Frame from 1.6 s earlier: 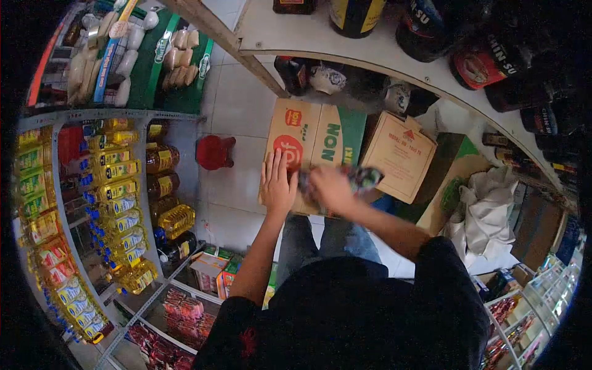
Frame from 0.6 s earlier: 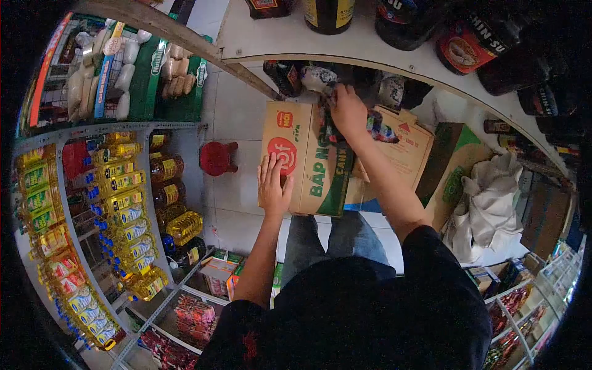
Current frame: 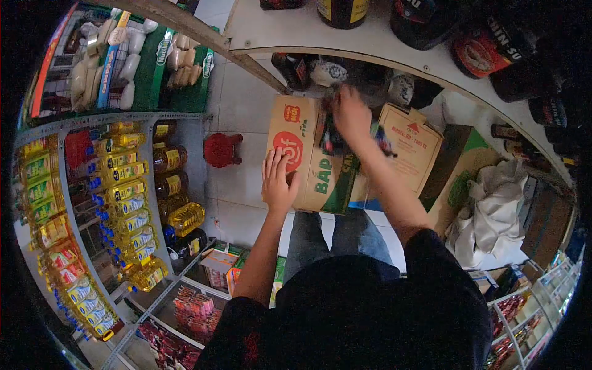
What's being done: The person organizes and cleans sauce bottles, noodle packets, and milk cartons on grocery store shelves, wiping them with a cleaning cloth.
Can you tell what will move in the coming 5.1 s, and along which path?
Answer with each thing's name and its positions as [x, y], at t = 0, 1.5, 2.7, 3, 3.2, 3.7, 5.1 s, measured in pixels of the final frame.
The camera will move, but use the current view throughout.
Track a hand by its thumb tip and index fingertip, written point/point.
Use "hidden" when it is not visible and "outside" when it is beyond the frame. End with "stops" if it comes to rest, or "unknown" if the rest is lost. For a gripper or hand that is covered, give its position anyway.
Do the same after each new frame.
multicolored cleaning cloth: [344, 134] [365, 183] [408, 172] [382, 171] [410, 185] [400, 194] [339, 216]
left hand: [295, 173]/[288, 155] [319, 166]/[314, 149] [367, 169]/[371, 147] [362, 170]/[367, 148] [366, 171]/[370, 147] [365, 170]/[371, 148] [344, 231]/[345, 202]
right hand: [334, 105]/[341, 95] [373, 172]/[379, 160] [421, 156]/[427, 155] [389, 165]/[396, 157] [414, 176]/[418, 174] [405, 191]/[412, 188] [343, 229]/[351, 207]

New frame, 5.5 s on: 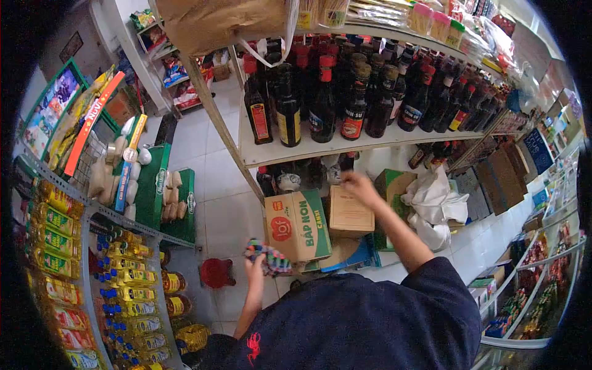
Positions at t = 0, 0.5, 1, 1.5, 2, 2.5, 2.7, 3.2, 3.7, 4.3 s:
multicolored cleaning cloth: [267, 257] [252, 274] [251, 283] [250, 250] [304, 219] [312, 232] [313, 235] [317, 236] [339, 236] [339, 235]
gold-capped sauce bottle with red label: [355, 109] [355, 109] [357, 113] [341, 195] [333, 211] [326, 224] [324, 228] [334, 235] [360, 230] [361, 229]
left hand: [263, 256]/[257, 249] [243, 273]/[235, 268] [241, 280]/[233, 278] [246, 247]/[232, 237] [319, 225]/[318, 205] [335, 219]/[328, 208] [330, 223]/[324, 212] [321, 228]/[317, 222] [353, 230]/[346, 223] [351, 233]/[346, 229]
right hand: [342, 187]/[340, 178] [359, 89]/[372, 77] [351, 91]/[360, 83] [330, 186]/[332, 177] [303, 231]/[302, 208] [310, 231]/[313, 210] [312, 237]/[315, 214] [330, 234]/[338, 220] [370, 225]/[373, 217] [379, 219]/[381, 213]

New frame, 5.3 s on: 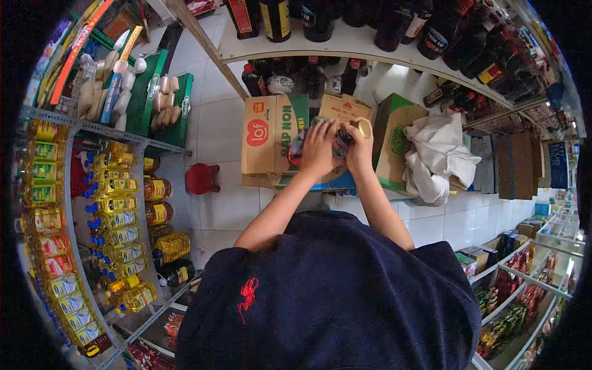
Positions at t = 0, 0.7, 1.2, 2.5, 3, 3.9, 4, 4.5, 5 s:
multicolored cleaning cloth: [310, 146] [303, 162] [288, 156] [316, 159] [322, 154] [289, 169] [279, 161] [272, 162] [262, 134]
gold-capped sauce bottle with red label: [339, 143] [329, 146] [285, 139] [324, 140] [330, 136] [312, 149] [314, 147] [313, 136] [306, 144]
left hand: [342, 158]/[331, 120] [309, 172]/[299, 140] [296, 157]/[274, 134] [322, 161]/[306, 133] [324, 162]/[310, 131] [292, 179]/[290, 149] [283, 171]/[285, 150] [258, 147]/[266, 138] [266, 139]/[246, 124]
right hand: [351, 126]/[357, 120] [356, 136]/[361, 127] [297, 152]/[284, 133] [354, 112]/[342, 119] [361, 105]/[351, 108] [372, 110]/[347, 126] [402, 104]/[371, 120] [423, 114]/[388, 120] [323, 109]/[310, 121]

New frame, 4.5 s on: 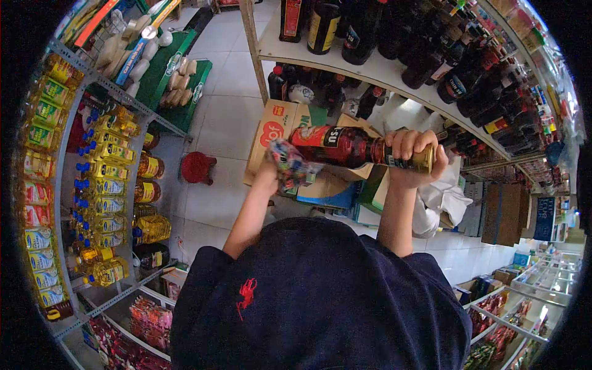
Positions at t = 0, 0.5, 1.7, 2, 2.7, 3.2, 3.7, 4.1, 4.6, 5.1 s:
multicolored cleaning cloth: [290, 165] [284, 137] [335, 144] [329, 147] [231, 205] [217, 220] [218, 209] [240, 181] [307, 126] [421, 171]
gold-capped sauce bottle with red label: [350, 148] [332, 155] [326, 155] [322, 158] [412, 64] [403, 46] stops
left hand: [281, 147]/[289, 140] [287, 142]/[271, 123] [333, 143]/[338, 127] [317, 140]/[316, 128] [226, 199]/[219, 194] [209, 219]/[202, 217] [212, 209]/[204, 205] [238, 179]/[231, 173] [304, 131]/[296, 120] outside
right hand: [445, 150]/[418, 149] [356, 127]/[340, 135] [311, 161]/[312, 139] [307, 160]/[309, 141] [419, 42]/[425, 43] [405, 22]/[413, 25] [402, 21]/[411, 24] [397, 27]/[419, 28] [337, 134]/[342, 99] [426, 176]/[434, 164]

